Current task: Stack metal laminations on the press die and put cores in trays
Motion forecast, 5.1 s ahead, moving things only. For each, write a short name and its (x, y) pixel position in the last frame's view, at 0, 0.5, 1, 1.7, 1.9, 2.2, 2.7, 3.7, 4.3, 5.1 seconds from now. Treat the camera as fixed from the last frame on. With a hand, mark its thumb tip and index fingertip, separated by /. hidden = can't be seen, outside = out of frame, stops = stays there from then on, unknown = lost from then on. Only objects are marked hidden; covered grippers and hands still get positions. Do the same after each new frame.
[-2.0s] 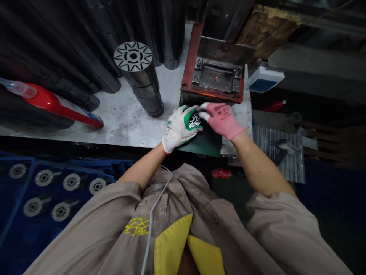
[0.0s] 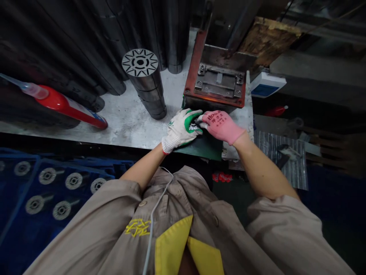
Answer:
small rectangular metal insert: (219, 78) (211, 95) hidden hidden hidden hidden hidden hidden hidden hidden
small rectangular metal insert: hidden hidden (218, 84) (198, 119) hidden hidden hidden hidden hidden hidden
small rectangular metal insert: hidden hidden hidden hidden hidden hidden hidden (218, 84) (195, 124) hidden
right hand: (202, 122)/(199, 122) (207, 100)/(209, 100) (198, 123)/(196, 122) (201, 122)/(201, 121) (208, 105)/(208, 102) (214, 99)/(217, 99) (197, 126)/(196, 128) (204, 114)/(204, 111) (202, 122)/(198, 122) (201, 111)/(203, 104)

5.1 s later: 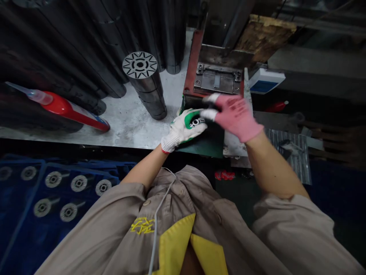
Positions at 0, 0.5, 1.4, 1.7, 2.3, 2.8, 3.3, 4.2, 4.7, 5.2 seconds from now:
slotted cylindrical metal rotor core: (197, 123) (198, 123) (194, 126) (193, 127) (198, 123) (196, 122) (199, 119) (188, 117) (200, 123) (195, 126)
small rectangular metal insert: (217, 82) (204, 113) hidden hidden hidden hidden hidden hidden hidden hidden
small rectangular metal insert: hidden hidden hidden (216, 81) (205, 108) hidden hidden hidden hidden hidden
left hand: (205, 127)/(203, 112) (209, 132)/(201, 110) (206, 130)/(202, 111) (204, 130)/(203, 112) (208, 128)/(200, 109) (204, 127)/(204, 110) (206, 121)/(203, 111) (206, 119)/(200, 110) (209, 128)/(206, 110) unknown
right hand: (200, 109)/(202, 101) (205, 111)/(203, 110) (199, 125)/(198, 125) (199, 123)/(198, 122) (208, 109)/(204, 107) (205, 119)/(200, 120) (208, 88)/(215, 90) (217, 117)/(214, 111) unknown

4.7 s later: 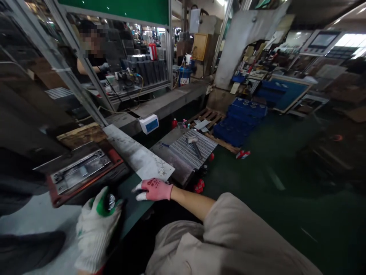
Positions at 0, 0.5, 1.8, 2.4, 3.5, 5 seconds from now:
slotted cylindrical metal rotor core: (110, 202) (110, 209) (123, 201) (120, 202) (129, 197) outside

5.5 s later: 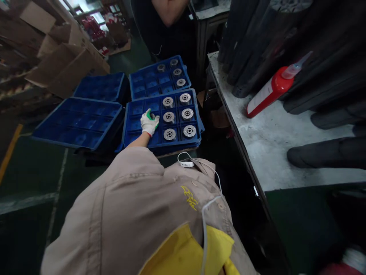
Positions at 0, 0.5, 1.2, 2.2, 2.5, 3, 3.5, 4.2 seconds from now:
slotted cylindrical metal rotor core: (188, 133) (153, 116) stops
slotted cylindrical metal rotor core: outside outside outside (327, 211) (324, 211) (326, 211) (327, 209) (331, 213)
small rectangular metal insert: outside outside outside outside (358, 226) hidden hidden hidden

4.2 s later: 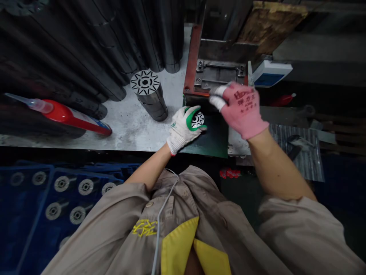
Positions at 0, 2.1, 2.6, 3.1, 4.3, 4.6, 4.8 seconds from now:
small rectangular metal insert: hidden (218, 79) (202, 113) hidden hidden hidden hidden
small rectangular metal insert: hidden hidden hidden hidden hidden (218, 77) (211, 93)
right hand: (207, 99)/(208, 100) (203, 111)/(204, 109) (204, 113)/(203, 111) (209, 97)/(214, 89) (207, 118)/(203, 118) (202, 127)/(198, 129) (206, 94)/(213, 87)

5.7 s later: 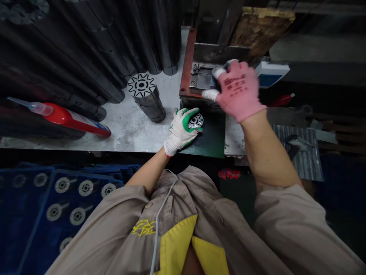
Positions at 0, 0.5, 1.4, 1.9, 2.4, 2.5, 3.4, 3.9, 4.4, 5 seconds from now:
small rectangular metal insert: hidden (214, 80) (214, 80) (214, 80) (209, 94) (202, 118) hidden hidden hidden hidden
left hand: (205, 130)/(197, 111) (203, 129)/(199, 111) (202, 129)/(200, 112) (204, 133)/(203, 115) (208, 129)/(199, 111) (209, 131)/(200, 111) (205, 130)/(201, 112) (204, 123)/(202, 113) (208, 131)/(200, 110) (206, 132)/(200, 110)
right hand: (204, 86)/(217, 78) (201, 129)/(199, 130) (201, 128)/(198, 128) (196, 125)/(197, 123) (206, 96)/(210, 95) (204, 115)/(203, 116) (204, 124)/(200, 122) (204, 99)/(210, 89) (204, 117)/(202, 116) (205, 92)/(210, 94)

